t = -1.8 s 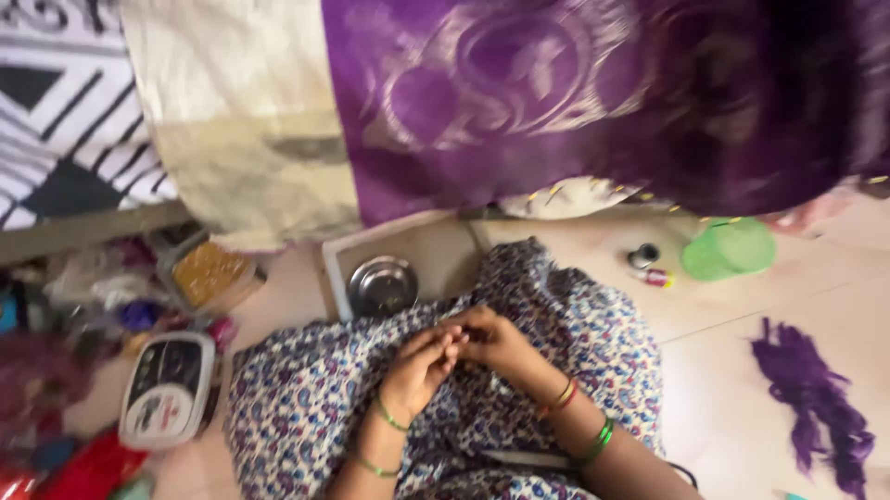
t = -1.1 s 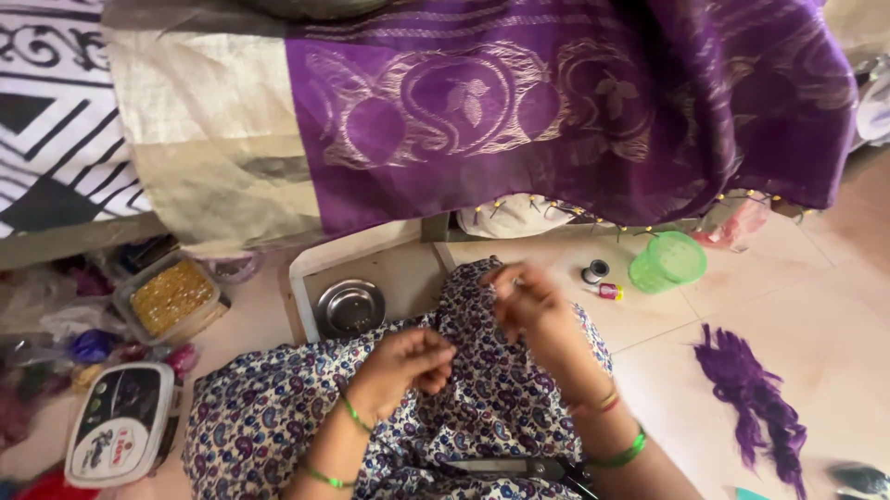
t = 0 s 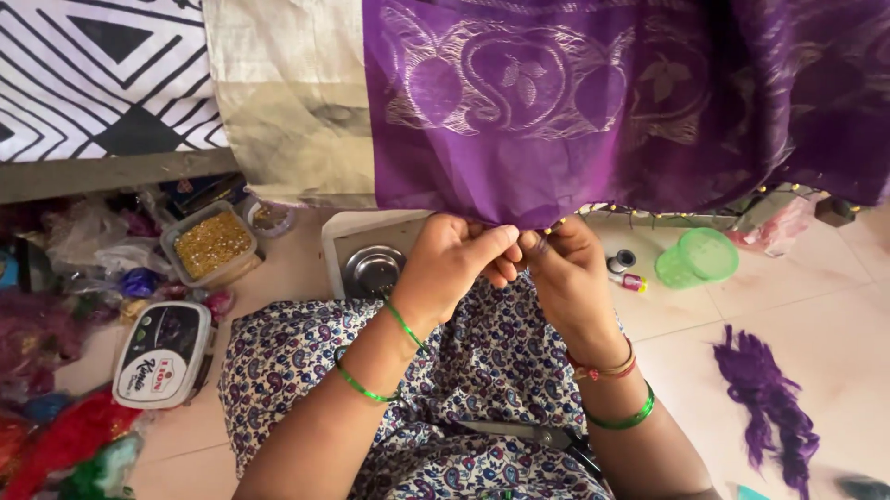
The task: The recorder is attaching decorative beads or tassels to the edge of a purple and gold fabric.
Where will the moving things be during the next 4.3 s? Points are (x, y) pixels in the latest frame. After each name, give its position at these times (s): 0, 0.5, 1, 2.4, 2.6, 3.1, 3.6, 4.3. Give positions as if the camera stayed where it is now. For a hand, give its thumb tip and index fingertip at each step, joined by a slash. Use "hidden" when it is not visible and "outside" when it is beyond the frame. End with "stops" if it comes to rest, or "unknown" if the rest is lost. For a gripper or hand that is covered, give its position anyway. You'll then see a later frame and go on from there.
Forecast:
small gold bead: hidden hidden hidden (505, 256) (497, 293) (481, 297) hidden hidden
left hand: (508, 229)/(515, 250) (508, 229)/(513, 251) (498, 227)/(500, 257) (502, 265)/(504, 266) (493, 301)/(492, 302) (479, 306)/(475, 308) (484, 293)/(488, 288) (493, 244)/(493, 251)
right hand: (527, 237)/(524, 231) (546, 241)/(554, 231) (534, 243)/(529, 241) (595, 303)/(584, 286) (547, 292)/(524, 273) (528, 300)/(493, 280) (502, 298)/(488, 281) (593, 337)/(591, 321)

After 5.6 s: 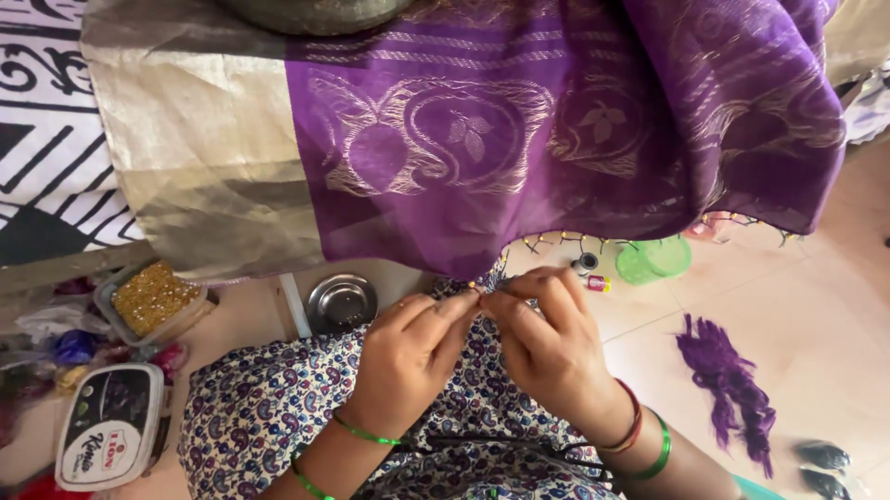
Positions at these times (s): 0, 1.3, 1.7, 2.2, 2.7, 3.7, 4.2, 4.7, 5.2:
black-handled scissors: (531, 451) (531, 451) (531, 451) (531, 451) (531, 451) (531, 451) (531, 451) (532, 449) (558, 451)
small gold bead: (471, 283) (471, 293) (483, 287) (469, 262) stops
left hand: (468, 314)/(473, 292) (473, 320)/(469, 313) (458, 309)/(458, 310) (494, 330)/(493, 320) (476, 330)/(468, 322) (486, 327)/(482, 320) (465, 300)/(463, 304) (454, 274)/(457, 272) (453, 279)/(450, 278)
right hand: (503, 307)/(494, 293) (488, 334)/(487, 307) (521, 300)/(510, 296) (514, 324)/(521, 322) (493, 309)/(490, 299) (506, 311)/(503, 307) (530, 285)/(516, 289) (563, 458)/(562, 443) (602, 479)/(594, 460)

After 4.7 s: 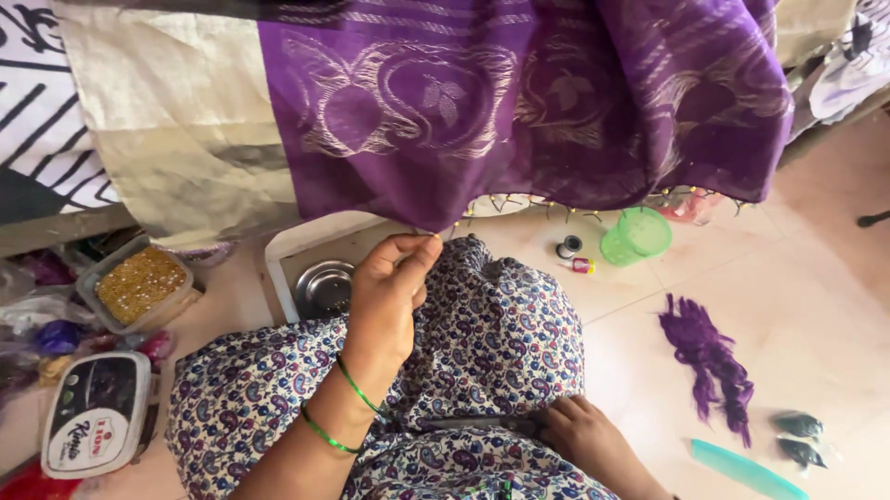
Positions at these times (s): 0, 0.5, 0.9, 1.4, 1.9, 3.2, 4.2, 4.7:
black-handled scissors: (515, 425) (542, 429) (537, 352) (516, 337) (507, 408) stops
left hand: (432, 247)/(435, 246) (430, 252)/(428, 251) (428, 261)/(427, 262) (401, 259)/(396, 258) (507, 358)/(500, 352) (364, 275)/(361, 278) (352, 276)/(348, 273) (344, 285)/(339, 283)
right hand: (545, 432)/(544, 418) (584, 454)/(577, 437) (544, 423)/(554, 398) (528, 397)/(549, 376) (522, 354)/(493, 329) (528, 279)/(529, 279) (514, 305)/(518, 303) (497, 308)/(502, 305)

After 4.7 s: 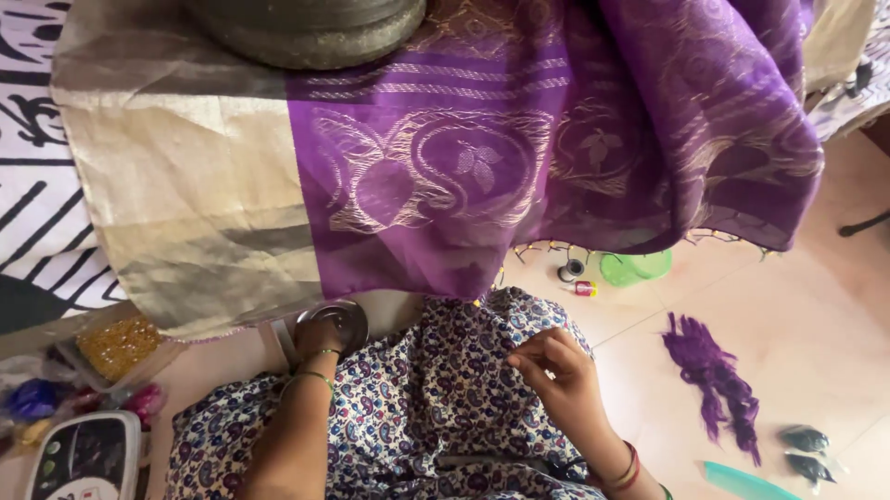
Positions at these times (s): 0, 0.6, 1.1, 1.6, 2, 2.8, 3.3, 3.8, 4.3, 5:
purple and gold fabric: (462, 161) (462, 161) (462, 161) (462, 161) (462, 161) (462, 161) (477, 164) (476, 172) (471, 178) (464, 174)
left hand: (339, 323)/(333, 320) (340, 318)/(329, 313) (417, 328)/(424, 317) (442, 363)/(439, 345) (441, 369)/(439, 349) (459, 392)/(469, 386) (449, 310)/(442, 307) (441, 311)/(434, 329) (445, 321)/(444, 335) (443, 320)/(445, 340)
right hand: (513, 363)/(518, 360) (518, 374)/(523, 372) (507, 358)/(500, 349) (474, 386)/(470, 371) (480, 387)/(476, 378) (467, 417)/(457, 378) (574, 305)/(564, 307) (466, 314)/(462, 301) (461, 333)/(452, 319) (463, 328)/(463, 306)

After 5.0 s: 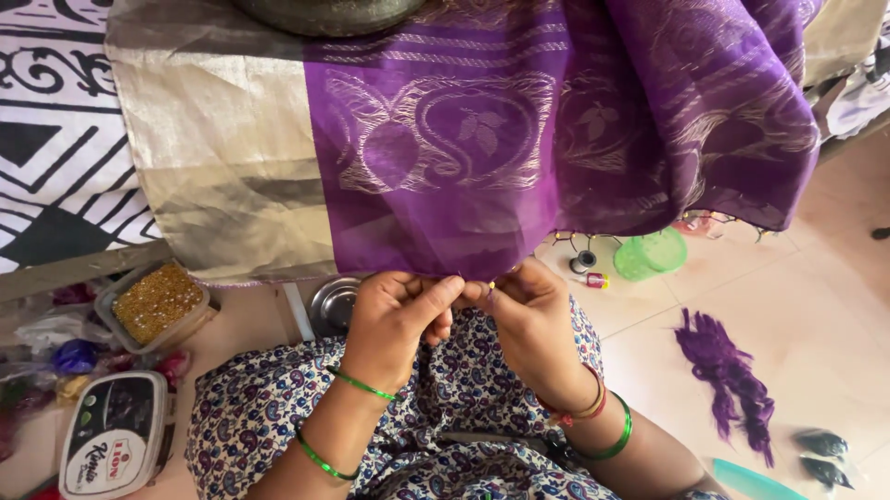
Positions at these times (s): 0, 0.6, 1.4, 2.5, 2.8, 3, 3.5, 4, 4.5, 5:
small gold bead: hidden hidden hidden hidden hidden hidden (449, 329) (444, 333) (448, 339) (423, 306)
left hand: (453, 282)/(454, 302) (462, 286)/(460, 303) (455, 273)/(461, 269) (453, 269)/(457, 266) (448, 270)/(452, 267) (433, 275)/(434, 277) (446, 334)/(440, 337) (439, 339)/(429, 341) (446, 347)/(445, 340) (416, 311)/(417, 311)
right hand: (471, 289)/(472, 270) (480, 284)/(480, 273) (490, 368)/(486, 365) (487, 391)/(486, 389) (486, 391)/(485, 389) (492, 372)/(484, 369) (496, 323)/(480, 311) (485, 331)/(454, 317) (476, 343)/(457, 324) (461, 380)/(455, 374)

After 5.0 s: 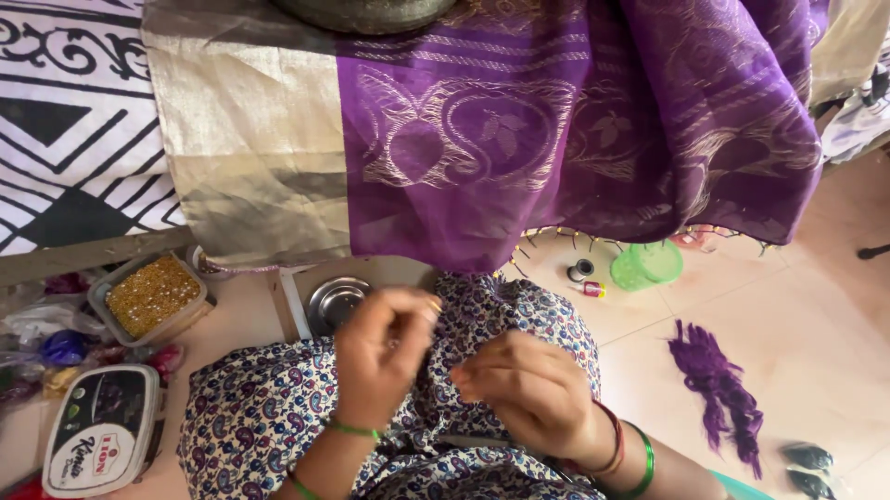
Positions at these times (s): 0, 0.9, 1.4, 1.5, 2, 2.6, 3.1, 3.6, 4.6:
small gold bead: (435, 306) (461, 279) (474, 278) (474, 279) (470, 281) (466, 284) (481, 281) (478, 281) (470, 295)
left hand: (428, 310)/(430, 310) (440, 298)/(454, 296) (464, 305)/(471, 281) (463, 304)/(464, 288) (446, 297)/(445, 287) (462, 304)/(457, 295) (462, 305)/(464, 303) (461, 306)/(462, 303) (466, 310)/(456, 305)
right hand: (474, 381)/(470, 374) (469, 297)/(464, 288) (497, 302)/(489, 286) (503, 302)/(488, 285) (473, 299)/(459, 275) (490, 295)/(484, 284) (507, 299)/(495, 294) (508, 304)/(503, 302) (481, 306)/(484, 301)

